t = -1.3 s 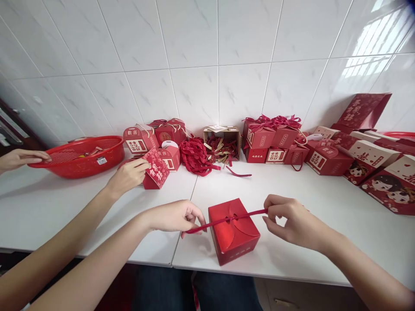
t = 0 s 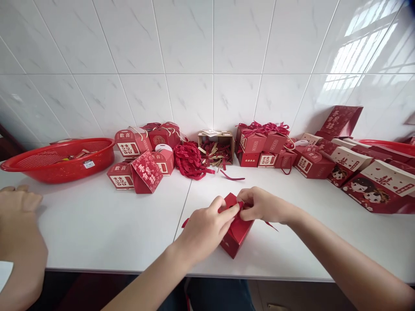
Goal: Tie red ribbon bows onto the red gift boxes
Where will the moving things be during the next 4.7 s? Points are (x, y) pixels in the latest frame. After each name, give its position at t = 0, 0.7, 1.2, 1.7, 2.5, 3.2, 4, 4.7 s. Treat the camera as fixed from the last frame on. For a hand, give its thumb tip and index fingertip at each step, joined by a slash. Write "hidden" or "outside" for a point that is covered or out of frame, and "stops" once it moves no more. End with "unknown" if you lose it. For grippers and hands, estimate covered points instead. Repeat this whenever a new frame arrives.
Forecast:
red gift box with gold emblem: (236, 229) (230, 221) (230, 224) (268, 208) (286, 137) (289, 141) stops
red floral gift pouch: (147, 173) (147, 173) (147, 173) (147, 173) (147, 173) (147, 173) (234, 192) (321, 169)
red satin ribbon: (241, 206) (231, 206) (231, 213) (268, 196) (290, 126) stops
left hand: (229, 217)/(238, 208) (214, 200)/(214, 207) (213, 203)/(208, 209) (258, 193)/(257, 201) (255, 198)/(252, 191) (218, 187)/(213, 172) (224, 184)/(204, 166) unknown
right hand: (243, 217)/(246, 214) (252, 206)/(253, 207) (259, 214)/(259, 220) (282, 224)/(276, 192) (283, 137)/(295, 131) (252, 172)/(251, 164) unknown

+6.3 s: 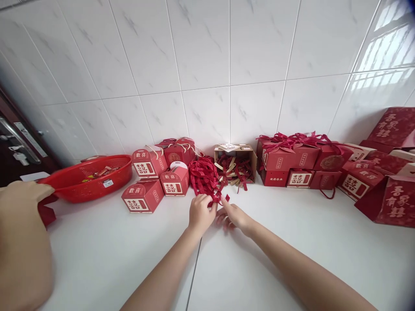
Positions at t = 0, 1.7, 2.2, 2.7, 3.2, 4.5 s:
red gift box with double-happiness label: (175, 181) (204, 215) (244, 215) (244, 217) (248, 218) (250, 219)
red satin ribbon: (216, 197) hidden (330, 245) (324, 245) (317, 242) (315, 244)
left hand: (214, 201)/(215, 207) (206, 208)/(193, 178) (233, 201)/(243, 202) (232, 203)/(241, 200) (240, 207)/(245, 202) (240, 208)/(247, 203)

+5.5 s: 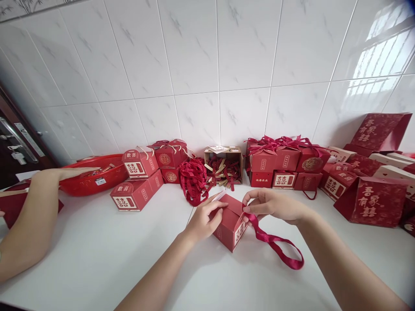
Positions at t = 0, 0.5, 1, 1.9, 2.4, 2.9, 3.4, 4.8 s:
red gift box with double-happiness label: (230, 223) (231, 226) (241, 243) (242, 248) (244, 250) (244, 251) (245, 252) (248, 274)
red satin ribbon: (274, 241) (285, 259) (304, 290) (267, 247) (271, 249) (270, 250) (272, 256) (219, 241)
left hand: (221, 210)/(229, 206) (221, 212)/(230, 209) (230, 226)/(240, 223) (233, 229)/(243, 226) (234, 232)/(245, 229) (233, 233)/(240, 234) (234, 233)/(247, 229) (187, 223)/(206, 219)

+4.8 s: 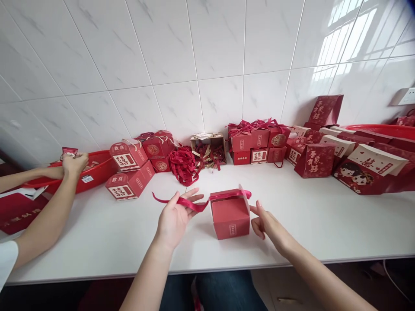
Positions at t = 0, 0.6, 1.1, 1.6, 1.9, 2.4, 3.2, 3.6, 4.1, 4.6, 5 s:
red gift box with double-happiness label: (230, 214) (230, 215) (230, 215) (230, 215) (230, 214) (227, 214) (228, 212) (228, 212) (225, 212) (222, 214) (221, 217)
red satin ribbon: (209, 200) (222, 196) (219, 193) (221, 194) (228, 195) (227, 198) (221, 191) (226, 192) (224, 189) (219, 192) (216, 194)
left hand: (183, 191)/(197, 188) (182, 176)/(198, 171) (182, 178)/(185, 192) (197, 195)/(198, 208) (213, 188)/(207, 204) (219, 192)/(210, 202) (189, 178)/(190, 188) (198, 154)/(200, 169) (205, 144)/(202, 151) (196, 140)/(198, 152) (191, 134)/(196, 143)
right hand: (254, 202)/(244, 219) (256, 183)/(253, 179) (254, 187)/(258, 180) (259, 198)/(259, 198) (245, 192)/(235, 191) (237, 196)/(227, 192) (257, 183)/(257, 181) (249, 160)/(252, 156) (243, 140)/(245, 137) (244, 132)/(243, 128) (243, 135)/(239, 135)

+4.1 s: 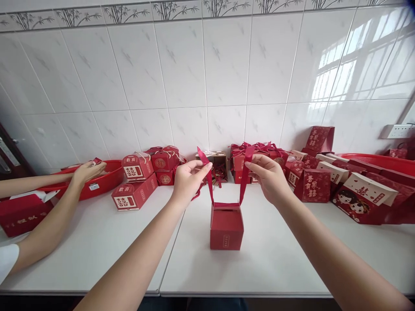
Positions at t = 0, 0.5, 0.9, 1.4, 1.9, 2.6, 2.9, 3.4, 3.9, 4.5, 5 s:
red gift box with double-happiness label: (226, 227) (223, 229) (223, 231) (219, 233) (226, 240) (226, 240) (226, 240) (227, 235) stops
red satin ribbon: (226, 205) (222, 207) (220, 208) (220, 211) (229, 179) (227, 186) (223, 192) (226, 216) (226, 222) stops
left hand: (213, 163)/(210, 168) (206, 160)/(207, 169) (203, 154)/(206, 162) (202, 149)/(206, 154) (230, 164)/(220, 166) (224, 189)/(224, 175) (222, 184)/(222, 175) (174, 220)/(180, 213) (191, 219)/(193, 219) (218, 221)/(216, 213) (219, 222)/(212, 228)
right hand: (245, 162)/(247, 160) (246, 156)/(245, 153) (245, 159)/(242, 158) (244, 161)/(244, 160) (234, 170)/(231, 171) (234, 179)/(232, 194) (234, 191)/(223, 193) (278, 210)/(282, 220) (276, 211)/(275, 207) (232, 230)/(228, 207) (236, 221)/(237, 208)

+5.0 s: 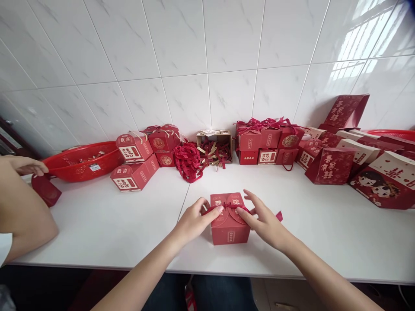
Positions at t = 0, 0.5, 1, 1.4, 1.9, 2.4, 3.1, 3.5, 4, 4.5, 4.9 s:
red gift box with double-happiness label: (230, 219) (229, 225) (228, 229) (230, 229) (225, 228) (224, 225) (224, 227) (223, 228) (224, 225) (243, 104) (240, 116)
red satin ribbon: (229, 206) (226, 213) (227, 207) (235, 204) (226, 213) (224, 209) (220, 208) (216, 209) (222, 209) (245, 88) (241, 107)
left hand: (221, 207)/(213, 211) (202, 222)/(201, 228) (221, 209)/(232, 209) (221, 212)/(235, 211) (203, 210)/(206, 215) (205, 201)/(202, 208) (209, 210)/(206, 213) (208, 212)/(204, 220) (197, 220)/(197, 216) (139, 161)/(151, 154) (153, 154)/(152, 154)
right hand: (239, 206)/(241, 191) (260, 211)/(275, 222) (224, 210)/(228, 220) (234, 213)/(238, 211) (250, 215)/(258, 213) (247, 219)/(253, 219) (227, 209)/(221, 207) (226, 212)/(221, 214) (236, 254)/(230, 197) (238, 114)/(259, 91) (242, 118)/(253, 105)

